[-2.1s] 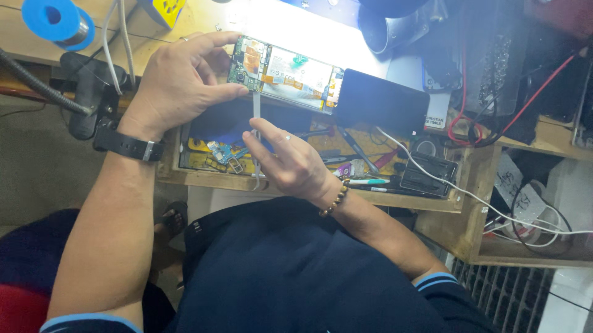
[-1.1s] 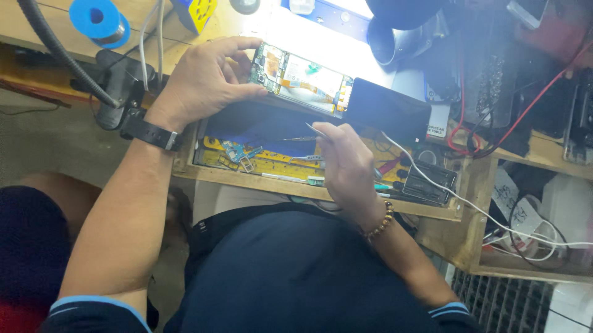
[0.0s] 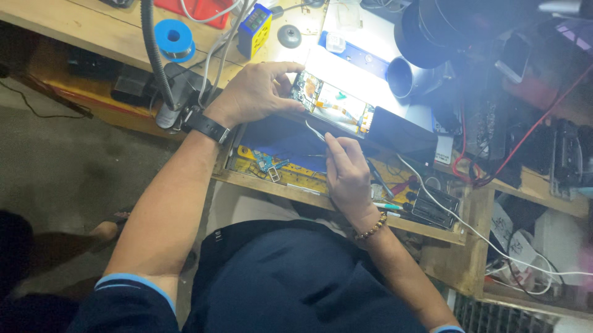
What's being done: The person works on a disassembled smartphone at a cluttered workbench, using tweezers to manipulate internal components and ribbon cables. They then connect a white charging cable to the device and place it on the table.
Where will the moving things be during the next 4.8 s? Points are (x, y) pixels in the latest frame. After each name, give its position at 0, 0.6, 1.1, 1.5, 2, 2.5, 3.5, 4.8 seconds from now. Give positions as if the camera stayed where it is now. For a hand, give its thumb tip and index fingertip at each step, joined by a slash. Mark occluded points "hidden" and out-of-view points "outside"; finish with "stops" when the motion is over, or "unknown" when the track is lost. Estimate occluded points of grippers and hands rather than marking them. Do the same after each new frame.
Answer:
curved metal tweezers: (326, 142) (327, 132) (325, 138) (314, 157) (310, 172) (308, 162) (291, 146) (287, 143)
left hand: (303, 111)/(304, 67) (303, 109)/(304, 66) (300, 109)/(300, 67) (302, 109)/(302, 68) (301, 111)/(301, 69) (296, 110)/(298, 69) (294, 112)/(295, 70) (288, 113)/(293, 70)
right hand: (328, 152)/(327, 134) (329, 144)/(329, 124) (327, 147)/(328, 132) (317, 161)/(316, 151) (310, 174)/(313, 168) (305, 168)/(304, 160) (286, 159)/(277, 151) (284, 154)/(274, 145)

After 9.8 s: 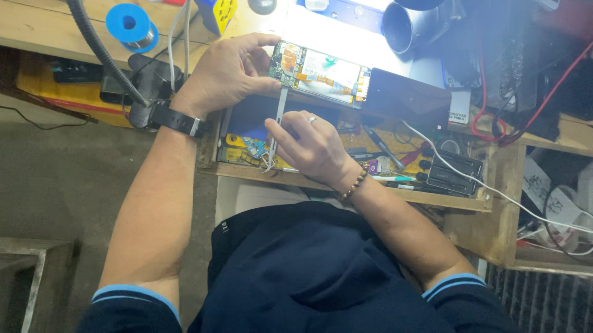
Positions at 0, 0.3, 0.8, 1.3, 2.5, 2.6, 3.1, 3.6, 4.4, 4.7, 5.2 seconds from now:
right hand: (273, 140)/(268, 121) (277, 136)/(269, 117) (282, 126)/(283, 114) (283, 124)/(280, 112) (283, 124)/(279, 112) (283, 124)/(279, 111) (282, 124)/(279, 112) (281, 126)/(280, 114) stops

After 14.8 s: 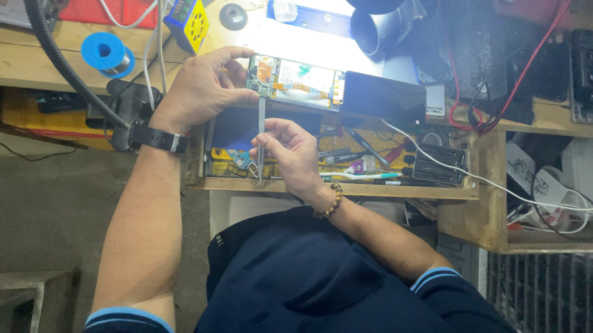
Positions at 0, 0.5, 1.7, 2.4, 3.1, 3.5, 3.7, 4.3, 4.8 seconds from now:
left hand: (257, 100)/(252, 54) (255, 101)/(251, 54) (256, 101)/(252, 54) (255, 100)/(252, 53) (264, 96)/(260, 49) (270, 97)/(266, 45) (267, 97)/(264, 48) (259, 97)/(256, 52) (261, 97)/(256, 52)

